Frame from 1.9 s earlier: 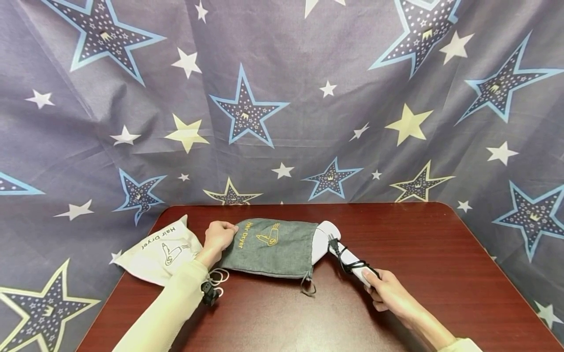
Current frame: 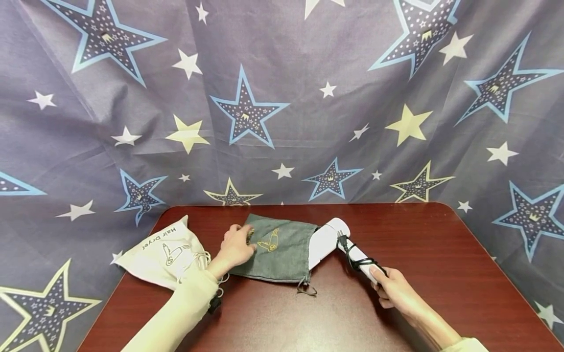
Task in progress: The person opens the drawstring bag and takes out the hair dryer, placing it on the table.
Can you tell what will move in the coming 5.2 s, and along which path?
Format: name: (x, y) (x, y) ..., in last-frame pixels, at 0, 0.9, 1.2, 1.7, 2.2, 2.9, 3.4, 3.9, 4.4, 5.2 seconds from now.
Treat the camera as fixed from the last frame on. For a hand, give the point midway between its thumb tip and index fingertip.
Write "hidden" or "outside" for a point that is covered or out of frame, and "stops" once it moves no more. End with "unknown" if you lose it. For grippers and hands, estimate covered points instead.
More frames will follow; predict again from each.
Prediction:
gray-green drawstring bag: (272, 248) (272, 249) (272, 249) (273, 250) (276, 250) (288, 251) (298, 253) (306, 253) (319, 255) (330, 258)
white hair dryer with black cord: (345, 242) (353, 238) (355, 237) (364, 234) (371, 232) (380, 229) (389, 228) (393, 228) (399, 229) (406, 228)
left hand: (248, 235) (265, 255) (265, 258) (265, 260) (267, 260) (279, 262) (290, 263) (298, 265) (309, 268) (319, 269)
right hand: (362, 272) (368, 269) (371, 268) (377, 265) (383, 263) (388, 258) (393, 257) (398, 256) (402, 256) (409, 254)

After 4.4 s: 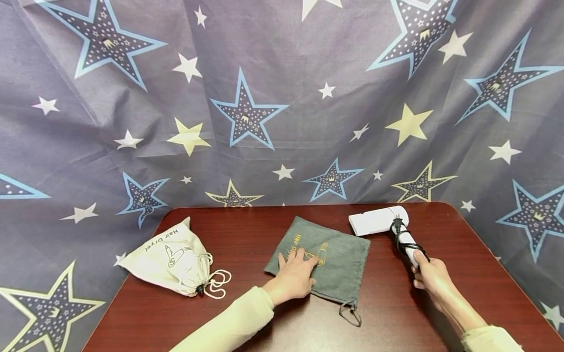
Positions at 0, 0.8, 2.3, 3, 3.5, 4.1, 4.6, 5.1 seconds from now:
gray-green drawstring bag: (320, 256) (331, 259) (356, 260) stops
white hair dryer with black cord: (400, 229) (408, 229) (419, 226) stops
left hand: (310, 269) (321, 269) (343, 271) unknown
right hand: (404, 256) (411, 255) (421, 250) (422, 254) (422, 257) (418, 260) (419, 262) (427, 256)

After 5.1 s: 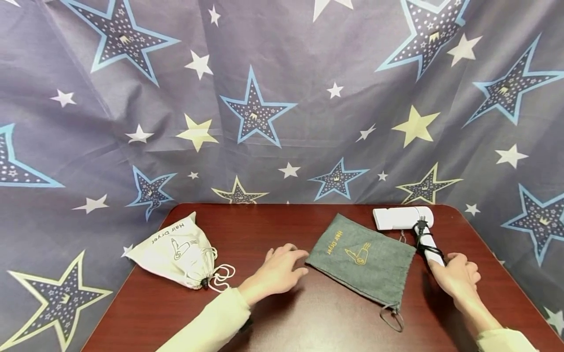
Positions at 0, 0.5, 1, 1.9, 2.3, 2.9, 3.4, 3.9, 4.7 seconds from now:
left hand: (301, 260) (251, 266) (209, 267) (190, 274) (190, 272) (191, 277) (192, 278) (193, 279) (199, 281)
right hand: (431, 257) (402, 247) (386, 253) (380, 256) (379, 257) stops

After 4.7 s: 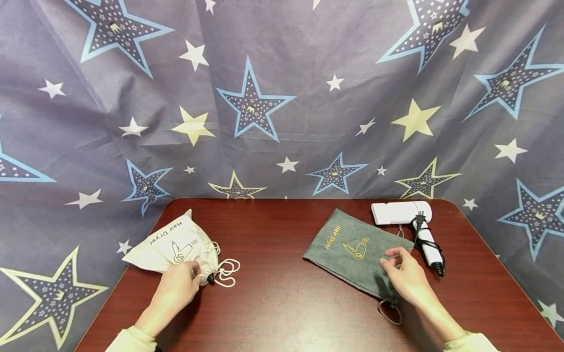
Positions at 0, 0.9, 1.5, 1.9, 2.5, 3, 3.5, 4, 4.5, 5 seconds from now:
cream drawstring bag: (175, 246) (180, 249) (187, 251) (192, 252) (198, 252) (203, 252) (210, 252) (220, 253) stops
left hand: (196, 277) (206, 281) (213, 282) (218, 284) (222, 285) (225, 285) (231, 286) (238, 289) (238, 283) (229, 287)
right hand: (375, 255) (373, 255) (372, 256) (372, 258) (372, 258) (372, 258) (372, 259) (371, 259) (367, 260) (362, 260)

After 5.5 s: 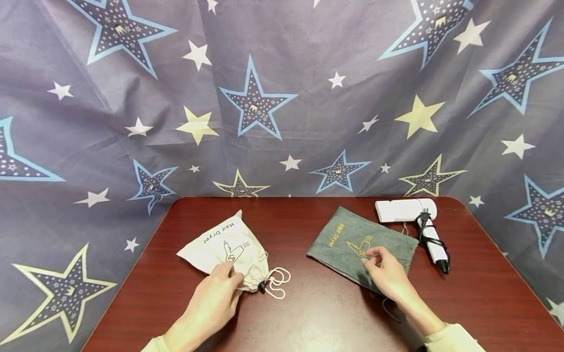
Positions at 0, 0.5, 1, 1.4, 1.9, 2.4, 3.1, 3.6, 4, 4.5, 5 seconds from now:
left hand: (234, 288) (251, 304) (249, 311) (241, 312) (236, 295) (233, 285) stops
right hand: (355, 255) (345, 254) (339, 255) (329, 256) (314, 255) (298, 255) (272, 263) (261, 269) (257, 272) stops

